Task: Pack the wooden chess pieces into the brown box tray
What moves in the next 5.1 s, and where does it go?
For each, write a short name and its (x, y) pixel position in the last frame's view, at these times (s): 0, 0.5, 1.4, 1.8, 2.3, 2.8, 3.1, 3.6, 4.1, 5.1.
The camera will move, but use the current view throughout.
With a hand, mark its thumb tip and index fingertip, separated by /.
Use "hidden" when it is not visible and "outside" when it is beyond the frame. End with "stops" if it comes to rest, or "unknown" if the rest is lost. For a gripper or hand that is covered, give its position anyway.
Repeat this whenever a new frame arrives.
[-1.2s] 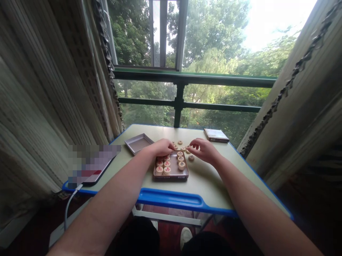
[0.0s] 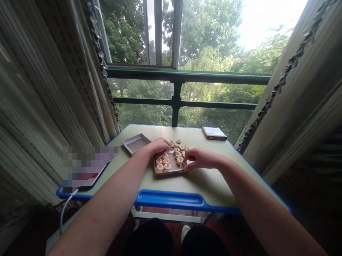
round wooden chess piece: (183, 165) (174, 166) (174, 169) (174, 170) (174, 172) (174, 171) (175, 171) (176, 170) (177, 171) (178, 172)
right hand: (185, 171)/(185, 164) (183, 166)/(182, 167) (176, 166)/(174, 167) (175, 169)/(173, 168) (176, 167)/(173, 168) (176, 169)/(172, 169) (174, 168)/(174, 167) (175, 170)/(175, 168) (176, 169)/(174, 168) (177, 170)/(175, 171)

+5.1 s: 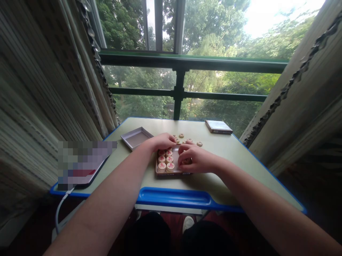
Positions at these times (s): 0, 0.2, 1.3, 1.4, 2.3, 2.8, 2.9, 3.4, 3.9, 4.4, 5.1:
left hand: (178, 146)/(177, 147) (178, 147)/(177, 148) (176, 147)/(177, 147) (176, 147)/(177, 147) (177, 140)/(176, 143) (169, 138)/(175, 138) (169, 138)/(175, 138) (168, 138)/(174, 138) (171, 137)/(175, 139) (171, 137)/(175, 139) (179, 143)/(179, 144)
right hand: (181, 166)/(179, 167) (181, 167)/(180, 167) (188, 160)/(184, 166) (188, 155)/(184, 160) (196, 141)/(193, 140) (191, 142)/(187, 143) (191, 142)/(188, 142) (192, 143)/(189, 143) (193, 143)/(192, 143) (194, 143)/(189, 141) (195, 142)/(192, 140)

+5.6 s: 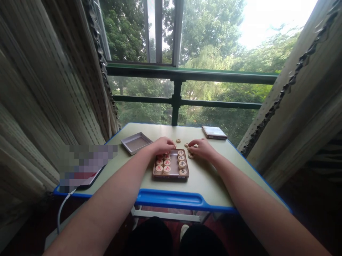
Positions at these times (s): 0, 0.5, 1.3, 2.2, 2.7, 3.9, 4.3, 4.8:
round wooden chess piece: (189, 149) (187, 146) (182, 168) (182, 170) (183, 172) stops
left hand: (174, 148)/(175, 149) (174, 150)/(176, 150) (174, 150)/(176, 150) (174, 150)/(176, 150) (171, 136)/(173, 137) (169, 143)/(174, 141) (168, 144)/(174, 144) (167, 144)/(173, 144)
right hand: (189, 148)/(188, 147) (189, 148)/(187, 147) (185, 175)/(181, 170) (184, 169)/(181, 165) (197, 145)/(196, 145) (194, 146)/(193, 147) (198, 144)/(194, 144) (192, 147)/(194, 149)

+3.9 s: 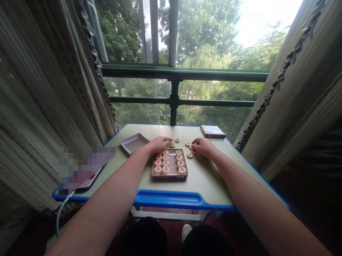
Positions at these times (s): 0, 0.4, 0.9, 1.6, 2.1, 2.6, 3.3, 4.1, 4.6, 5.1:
brown box tray: (169, 165) (169, 165) (169, 165) (169, 165) (170, 165) (170, 166) (172, 172) stops
round wooden chess piece: (193, 151) (193, 151) (194, 151) (194, 151) (175, 151) (173, 153) (173, 157) stops
left hand: (168, 143)/(173, 140) (166, 143)/(172, 143) (166, 144)/(172, 143) (166, 143)/(171, 141) (167, 139)/(169, 139) (170, 144)/(171, 148) (173, 147)/(173, 152) stops
right hand: (193, 145)/(192, 145) (196, 143)/(193, 143) (191, 146)/(193, 148) (191, 146)/(194, 147) (175, 150)/(174, 149) (171, 155)/(172, 153) (172, 158)/(172, 155) stops

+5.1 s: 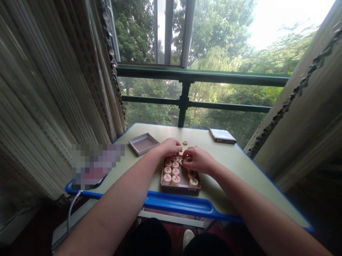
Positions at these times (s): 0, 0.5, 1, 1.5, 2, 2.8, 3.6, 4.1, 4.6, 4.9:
left hand: (181, 149)/(182, 153) (180, 148)/(181, 151) (176, 146)/(179, 145) (174, 147)/(178, 145) (175, 147)/(177, 145) (174, 147)/(177, 145) (174, 145)/(179, 145) (177, 143)/(180, 145) (182, 146)/(179, 145) (179, 147)/(180, 146)
right hand: (184, 163)/(183, 160) (199, 145)/(196, 146) (200, 147)/(197, 145) (198, 149)/(197, 148) (198, 149)/(195, 148) (201, 149)/(200, 148) (200, 148)/(197, 147) (197, 146)/(194, 147) (196, 145)/(194, 145) (198, 148)/(195, 146)

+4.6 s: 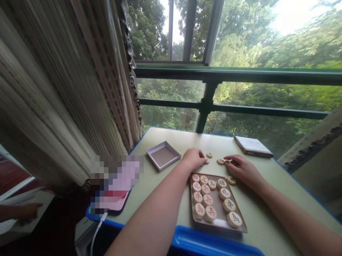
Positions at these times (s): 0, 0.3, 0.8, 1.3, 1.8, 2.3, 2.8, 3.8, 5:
round wooden chess piece: (209, 155) (209, 155) (209, 155) (209, 155) (209, 155) (209, 155) (209, 155) (209, 155) (217, 166)
left hand: (208, 161)/(204, 159) (205, 162)/(205, 160) (203, 164)/(206, 159) (198, 162)/(206, 160) (200, 162)/(207, 162) (201, 163)/(207, 163) (199, 164)/(207, 163) (197, 160)/(203, 157) (211, 166)/(209, 163)
right hand: (227, 162)/(223, 160) (230, 166)/(224, 162) (229, 168)/(223, 165) (232, 169)/(224, 166) (231, 172)/(223, 167) (231, 173)/(231, 170) (232, 173)/(229, 169) (227, 169)/(220, 164) (222, 169)/(217, 165)

